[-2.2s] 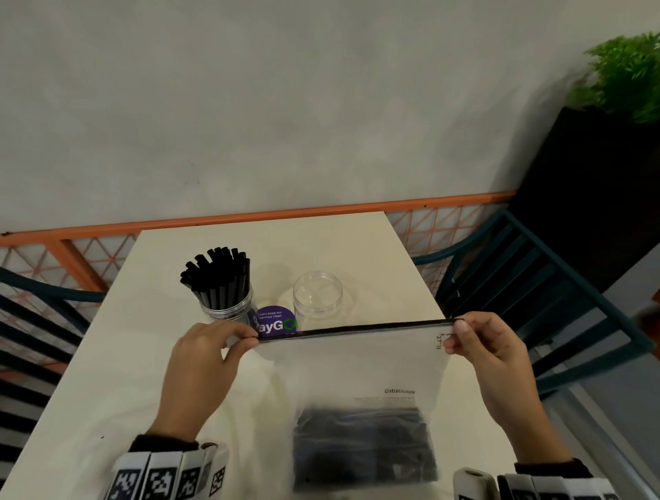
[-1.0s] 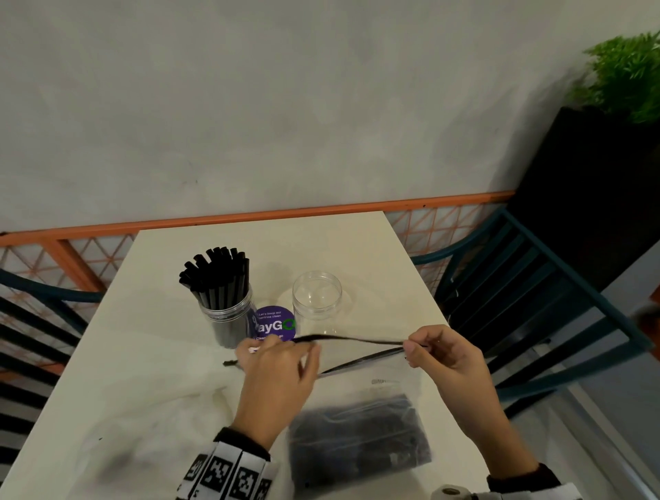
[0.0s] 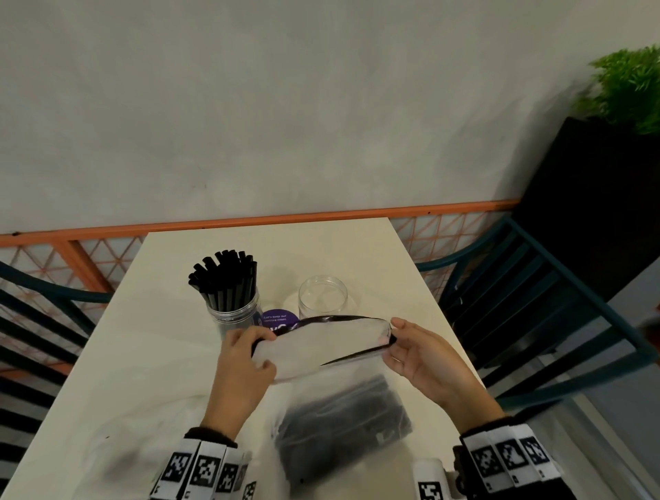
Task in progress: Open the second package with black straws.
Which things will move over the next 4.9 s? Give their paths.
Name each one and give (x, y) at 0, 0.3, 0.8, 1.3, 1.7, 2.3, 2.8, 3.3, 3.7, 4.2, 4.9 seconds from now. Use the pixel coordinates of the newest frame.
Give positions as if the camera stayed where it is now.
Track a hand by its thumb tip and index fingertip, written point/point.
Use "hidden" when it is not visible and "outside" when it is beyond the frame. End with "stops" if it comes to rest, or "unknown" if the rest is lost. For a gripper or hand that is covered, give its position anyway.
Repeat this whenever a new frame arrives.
frosted plastic zip bag: (332, 392) (336, 393) (330, 391) (348, 390) (340, 397) (344, 381) (342, 381) (339, 369) (327, 392) (346, 395) (345, 393)
bundle of thin black straws: (342, 430) (344, 431) (332, 424) (348, 423) (342, 432) (345, 411) (340, 408) (340, 413) (327, 425) (346, 421) (343, 428)
left hand: (269, 362)/(279, 338) (268, 353)/(277, 341) (270, 344)/(270, 328) (297, 367)/(284, 357) (298, 350)/(311, 348) (307, 360)/(307, 348) (296, 358)/(285, 329) (291, 340)/(296, 349) (278, 360)/(292, 345) (296, 373)/(287, 348) (285, 372)/(275, 357)
right hand: (390, 328)/(388, 318) (385, 335)/(374, 334) (384, 345)/(382, 359) (404, 332)/(390, 324) (352, 369)/(344, 351) (411, 340)/(397, 328) (397, 349)/(394, 351) (384, 354)/(384, 347) (399, 355)/(393, 355) (401, 368)/(408, 351) (391, 358)/(397, 349)

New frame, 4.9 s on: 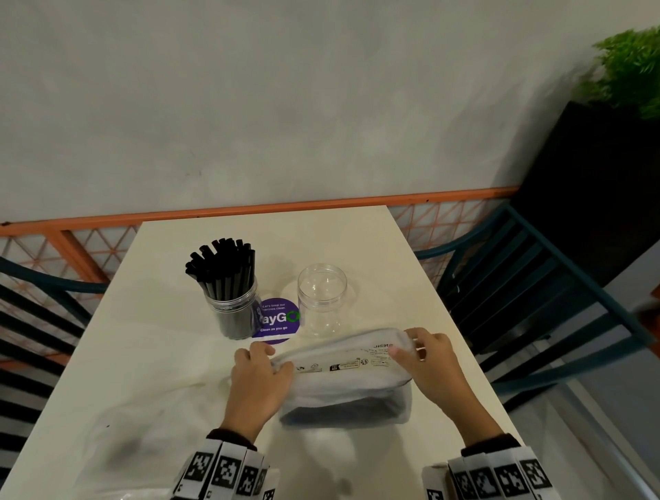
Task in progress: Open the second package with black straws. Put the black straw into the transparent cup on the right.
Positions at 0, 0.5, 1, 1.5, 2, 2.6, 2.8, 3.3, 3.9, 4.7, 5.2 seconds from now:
frosted plastic zip bag: (345, 379) (345, 379) (345, 383) (342, 387) (345, 385) (347, 395) (347, 392) (353, 394) (366, 376) (339, 373) (341, 383)
bundle of thin black straws: (343, 413) (348, 415) (350, 380) (343, 412) (346, 379) (346, 392) (349, 390) (353, 403) (332, 392) (338, 377) (348, 378)
left hand: (285, 360)/(275, 345) (291, 348)/(312, 358) (309, 370)/(318, 362) (297, 374)/(282, 383) (286, 365)/(295, 371) (293, 366)/(305, 378) (300, 380)/(289, 376) (281, 382)/(308, 395) (306, 387)/(321, 357) (288, 347)/(297, 323) (287, 348)/(289, 353)
right hand: (391, 344)/(397, 336) (393, 358)/(391, 359) (403, 368)/(397, 359) (393, 371)/(396, 364) (402, 376)/(415, 373) (409, 377)/(413, 374) (406, 374)/(406, 376) (423, 376)/(405, 375) (323, 399)/(311, 380) (333, 362)/(344, 362) unknown

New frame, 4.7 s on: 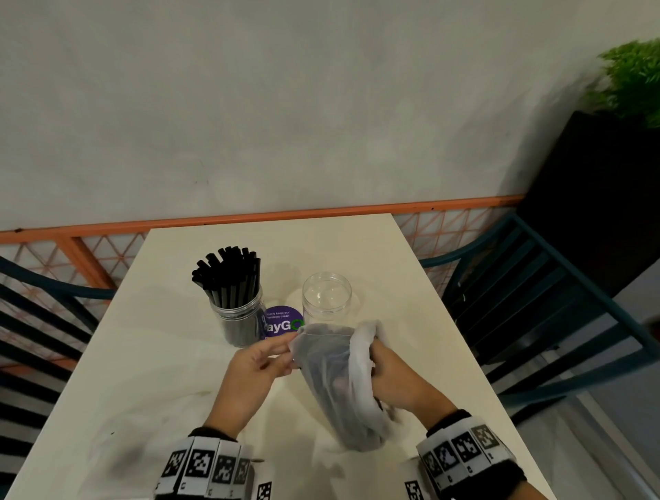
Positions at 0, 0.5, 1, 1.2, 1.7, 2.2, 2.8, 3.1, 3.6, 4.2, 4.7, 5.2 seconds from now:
frosted plastic zip bag: (343, 383) (345, 393) (349, 396) (349, 396) (351, 393) (344, 396) (338, 391) (333, 392) (326, 401) (323, 415) (338, 421) (331, 400)
bundle of thin black straws: (342, 388) (352, 389) (363, 390) (366, 389) (371, 386) (376, 383) (369, 380) (367, 378) (358, 382) (357, 386) (348, 377) (332, 361)
left hand: (293, 357)/(302, 332) (291, 357)/(294, 362) (310, 371)/(309, 374) (310, 360)/(305, 370) (323, 362)/(322, 372) (329, 365)/(323, 362) (329, 371)/(328, 360) (326, 357)/(321, 368) (309, 362)/(323, 350) (300, 354)/(319, 359) (331, 402)/(316, 354) (311, 380)/(290, 356)

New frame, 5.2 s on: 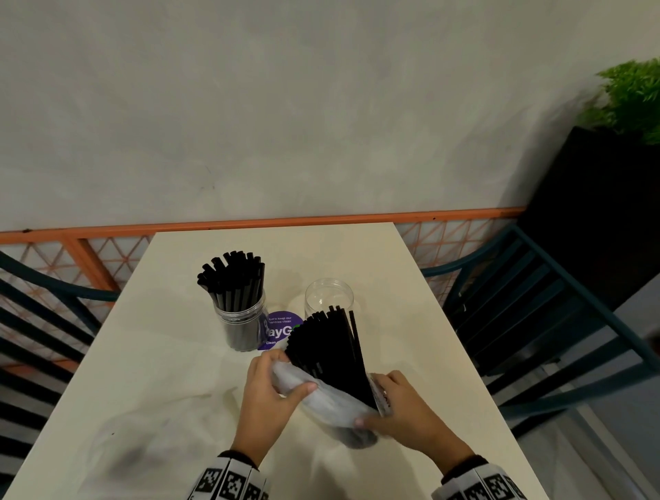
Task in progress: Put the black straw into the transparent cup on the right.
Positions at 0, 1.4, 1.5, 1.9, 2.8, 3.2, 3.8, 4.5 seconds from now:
frosted plastic zip bag: (332, 405) (341, 394) (343, 395) (337, 404) (344, 403) (343, 404) (354, 402) (424, 284)
bundle of thin black straws: (333, 366) (335, 345) (333, 344) (337, 357) (342, 342) (349, 348) (354, 346) (373, 291)
left hand: (312, 384)/(292, 360) (345, 401)/(340, 392) (347, 404)/(344, 387) (350, 408)/(332, 357) (368, 337)/(328, 305) (352, 335)/(350, 333) (369, 339)/(361, 338) (351, 287)/(354, 270)
right hand: (352, 419)/(361, 377) (350, 387)/(355, 373) (355, 384)/(355, 373) (362, 383)/(355, 383) (356, 385)/(346, 367) (351, 400)/(350, 368) (364, 409)/(350, 378) (417, 309)/(413, 286)

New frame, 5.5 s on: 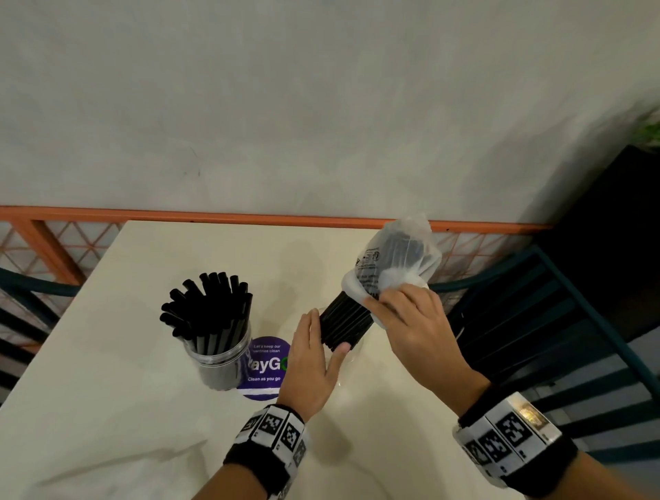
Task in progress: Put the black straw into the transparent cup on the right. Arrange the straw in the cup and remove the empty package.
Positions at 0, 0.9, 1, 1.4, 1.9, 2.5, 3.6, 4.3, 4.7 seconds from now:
frosted plastic zip bag: (394, 263) (356, 285) (360, 280) (360, 214) (312, 326) (292, 457) outside outside outside
bundle of thin black straws: (353, 311) (334, 353) (334, 351) (348, 327) stops
left hand: (349, 345)/(316, 308) (331, 324)/(313, 285) (331, 320)/(328, 286) (329, 277)/(334, 242) (314, 359)/(302, 346) outside outside outside outside
right hand: (387, 307)/(372, 295) (353, 345)/(350, 347) (357, 340)/(351, 343) (405, 268)/(372, 273) (365, 370)/(385, 292) (389, 481)/(388, 479) (271, 476)/(278, 497) outside outside

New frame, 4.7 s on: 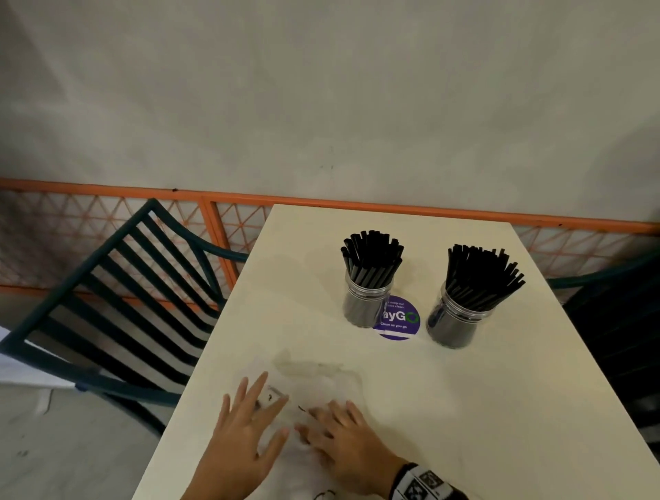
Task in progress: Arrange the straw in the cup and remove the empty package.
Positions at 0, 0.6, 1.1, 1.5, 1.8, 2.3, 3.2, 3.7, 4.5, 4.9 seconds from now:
frosted plastic zip bag: (294, 418) (238, 396) stops
bundle of thin black straws: (477, 283) (477, 283) (477, 283) (468, 272) (473, 280) (478, 266) (478, 277) stops
left hand: (290, 439)/(293, 400) (335, 388)/(351, 357) (504, 312)/(445, 264) (502, 289)/(461, 242) (500, 294)/(455, 243) (501, 279)/(476, 243) (480, 312)/(432, 263) (373, 274)/(342, 257) (388, 274)/(343, 231) (396, 272)/(365, 247)
right hand: (321, 431)/(303, 421) (454, 380)/(445, 377) (485, 313)/(502, 265) (454, 291)/(472, 249) (469, 307)/(482, 257) (459, 281)/(478, 252) (472, 324)/(491, 293) (397, 319)/(402, 296) (366, 279)/(390, 234) (361, 283)/(376, 244)

